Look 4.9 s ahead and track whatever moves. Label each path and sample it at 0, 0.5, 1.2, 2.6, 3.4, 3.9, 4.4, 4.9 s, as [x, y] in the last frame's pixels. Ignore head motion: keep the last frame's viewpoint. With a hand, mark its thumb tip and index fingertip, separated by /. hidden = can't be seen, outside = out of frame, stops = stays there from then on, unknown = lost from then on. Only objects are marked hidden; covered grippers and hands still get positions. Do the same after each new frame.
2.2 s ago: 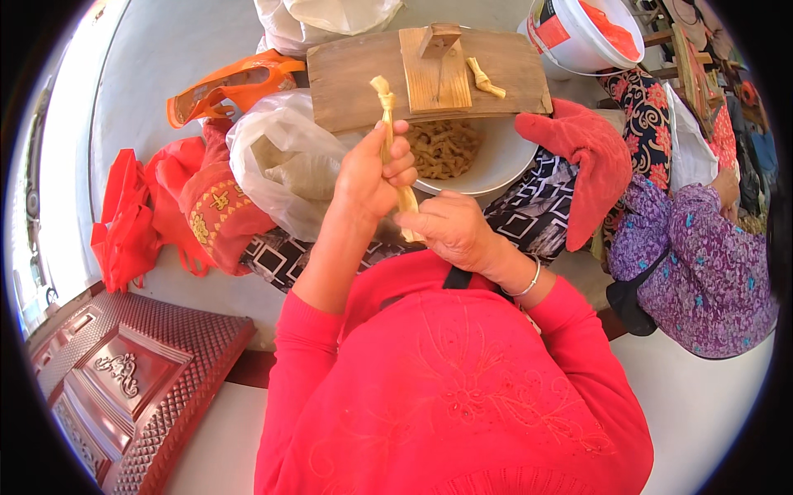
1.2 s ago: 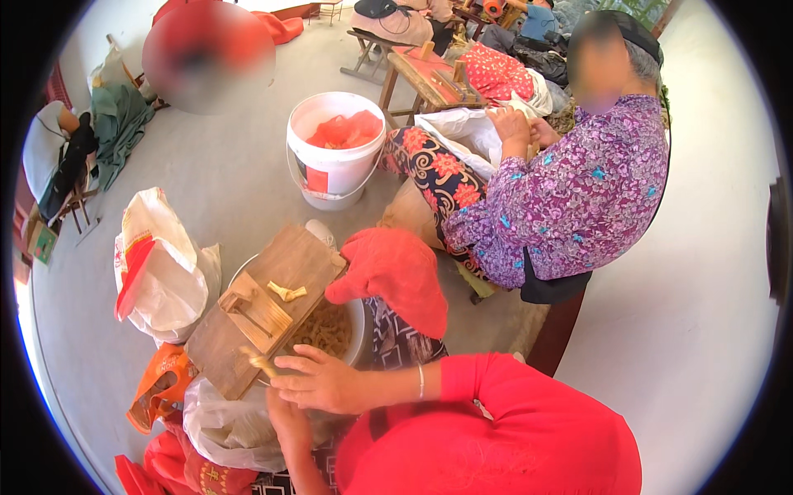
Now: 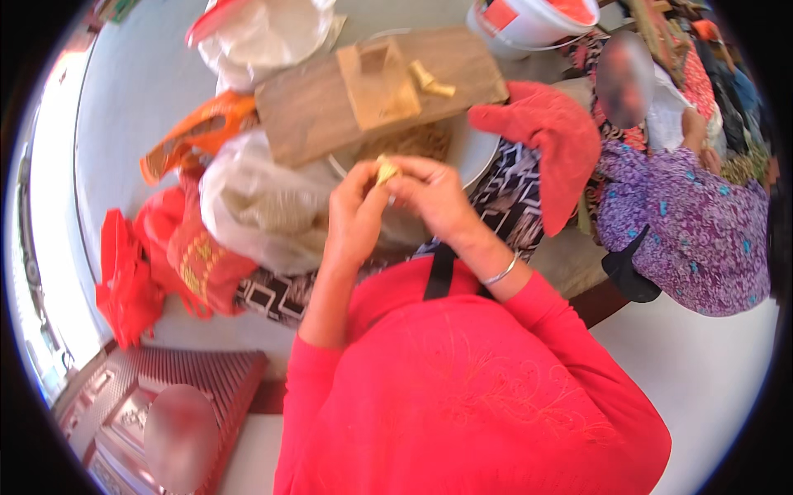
short yellow tofu skin strip: [388, 171] [386, 199] [394, 201] [406, 179] [416, 197] [417, 212] [427, 208] [407, 167]
left hand: [385, 183]/[390, 173] [382, 193]/[378, 180] [387, 215]/[385, 213] [383, 176]/[373, 186] [401, 201]/[387, 205] [434, 217]/[425, 203] [402, 213]/[402, 212] [386, 171]/[388, 172]
right hand: [391, 181]/[381, 164] [389, 191]/[375, 186] [400, 208]/[402, 201] [427, 203]/[426, 192] [437, 197]/[439, 202] [431, 219]/[439, 215] [452, 197]/[454, 186] [431, 163]/[422, 161]

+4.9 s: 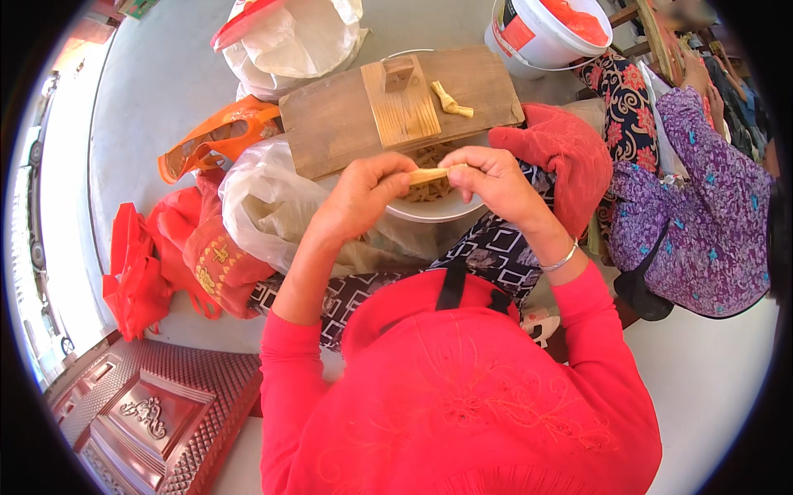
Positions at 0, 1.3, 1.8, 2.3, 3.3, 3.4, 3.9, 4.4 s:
yellow tofu skin knot: [449, 103] [450, 133] hidden hidden hidden hidden hidden hidden
long yellow tofu skin strip: hidden hidden hidden [381, 257] [386, 294] [390, 316] [354, 245] [385, 246]
left hand: [409, 179]/[411, 180] [384, 226]/[380, 228] [362, 230]/[356, 231] [394, 284]/[394, 286] [158, 307]/[161, 296] [166, 301]/[164, 293] [429, 282]/[429, 244] [410, 267]/[413, 255]
right hand: [451, 174]/[443, 172] [456, 146]/[452, 126] [444, 193]/[442, 179] [402, 319]/[384, 290] [677, 220]/[675, 215] [662, 237]/[659, 231] [430, 280]/[428, 270] [463, 263]/[474, 256]

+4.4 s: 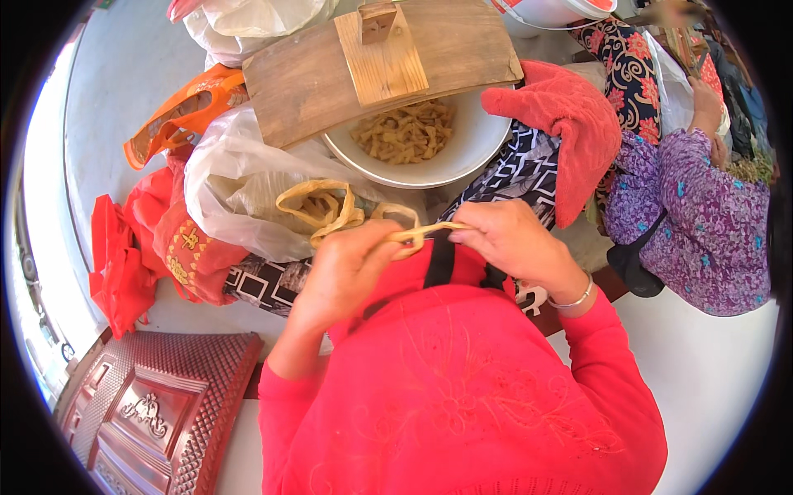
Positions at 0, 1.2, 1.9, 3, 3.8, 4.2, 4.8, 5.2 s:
long yellow tofu skin strip: [365, 223] [404, 200] [399, 236] [406, 174] [342, 204] [337, 202] [343, 236] [420, 151]
left hand: [395, 246]/[398, 231] [415, 136]/[409, 163] [443, 155]/[450, 150] [395, 186]/[404, 190] [366, 108]/[371, 109] [356, 70]/[356, 71] [404, 163]/[399, 170] [443, 153]/[443, 129]
right hand: [455, 239]/[467, 230] [439, 275]/[418, 268] [439, 124]/[430, 108] [447, 122]/[446, 123] [443, 87]/[457, 100] [426, 68]/[438, 72] [420, 145]/[434, 151] [422, 123]/[414, 100]

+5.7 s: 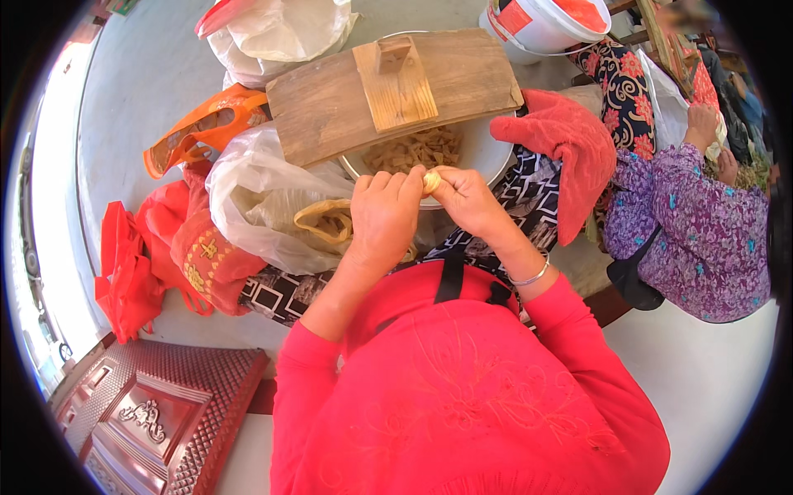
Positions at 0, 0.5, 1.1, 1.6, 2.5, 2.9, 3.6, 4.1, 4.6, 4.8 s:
long yellow tofu skin strip: [341, 220] [336, 222] [330, 219] [363, 227] [364, 240] [340, 230] [341, 230] [339, 228] [323, 220] [322, 221]
left hand: [416, 193]/[420, 172] [432, 176]/[429, 163] [402, 201]/[399, 194] [391, 130]/[393, 131] [401, 153]/[402, 162] [430, 189]/[442, 176] [431, 211]/[429, 179] [424, 182]/[436, 193] [422, 170]/[422, 158] [424, 165]/[423, 157]
right hand: [422, 187]/[416, 187] [436, 176]/[428, 168] [450, 167]/[447, 142] [437, 113]/[432, 115] [416, 151]/[428, 157] [428, 170]/[412, 148] [429, 191]/[416, 202] [440, 157]/[438, 152] [440, 147]/[428, 141] [455, 159]/[445, 151]

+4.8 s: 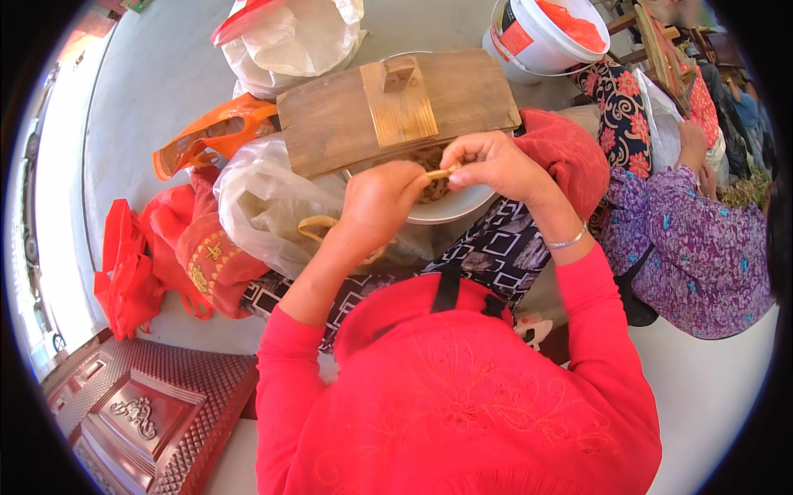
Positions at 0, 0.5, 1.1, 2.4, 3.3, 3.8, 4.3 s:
long yellow tofu skin strip: [325, 231] [360, 229] [331, 230] [339, 228] [325, 222] [359, 243] [350, 221]
left hand: [422, 182]/[421, 175] [378, 124]/[379, 123] [413, 181]/[421, 184] [436, 203]/[434, 179] [418, 189]/[413, 181] [402, 172]/[403, 166] [363, 119]/[361, 122]
right hand: [452, 177]/[443, 169] [429, 119]/[427, 115] [416, 158]/[429, 165] [430, 197]/[420, 195] [431, 186]/[420, 179] [448, 161]/[441, 156] [431, 124]/[428, 117]

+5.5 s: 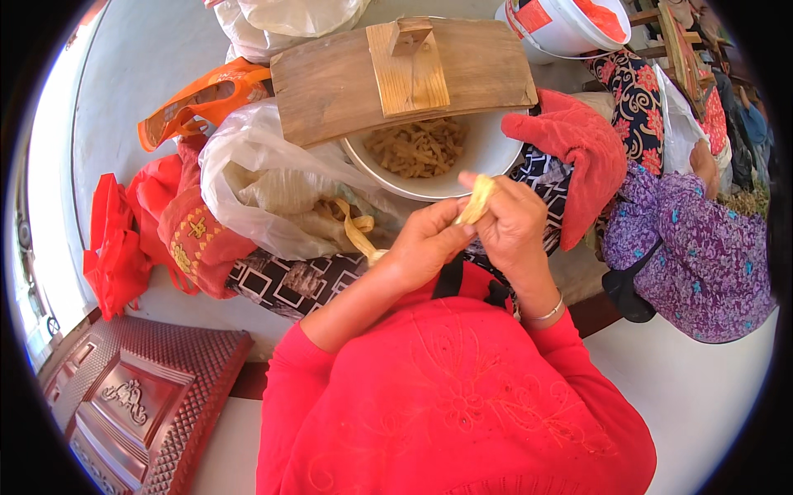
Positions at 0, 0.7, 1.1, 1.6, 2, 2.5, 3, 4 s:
long yellow tofu skin strip: [369, 245] [348, 210] [413, 168] [430, 166] [413, 103] [334, 190] [353, 215] [364, 149]
left hand: [471, 231]/[478, 220] [434, 146]/[431, 137] [404, 176]/[400, 169] [410, 165]/[405, 179] [392, 104]/[396, 106] [377, 87]/[380, 92] [384, 83]/[376, 86] [355, 158]/[352, 147]
right hand: [467, 202]/[468, 188] [445, 160]/[442, 152] [469, 123]/[462, 103] [471, 149]/[470, 154] [455, 86]/[447, 90] [442, 77]/[436, 82] [439, 82]/[446, 85] [432, 133]/[436, 132]

